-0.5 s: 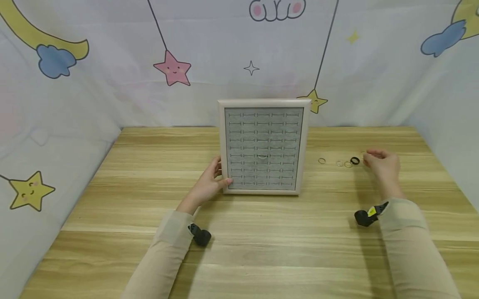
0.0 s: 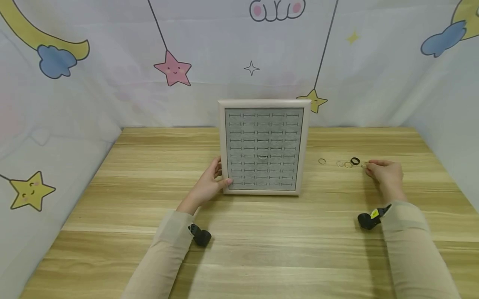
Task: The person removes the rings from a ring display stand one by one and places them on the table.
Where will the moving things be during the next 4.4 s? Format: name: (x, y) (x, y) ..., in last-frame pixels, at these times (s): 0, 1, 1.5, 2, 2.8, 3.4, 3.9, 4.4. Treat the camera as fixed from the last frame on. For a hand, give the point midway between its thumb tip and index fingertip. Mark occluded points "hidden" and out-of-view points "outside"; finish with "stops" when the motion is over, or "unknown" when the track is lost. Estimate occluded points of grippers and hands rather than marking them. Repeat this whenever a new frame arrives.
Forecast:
right hand: (360, 163) (360, 159) (348, 136) (318, 128) (272, 152) (258, 160) (259, 158) (263, 155)

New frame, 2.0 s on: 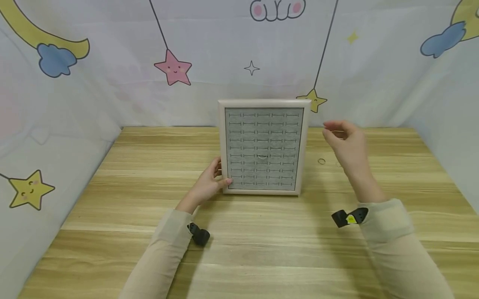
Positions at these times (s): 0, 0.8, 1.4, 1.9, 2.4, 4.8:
right hand: (318, 128) (272, 152) (258, 159) (258, 158) (262, 155) unknown

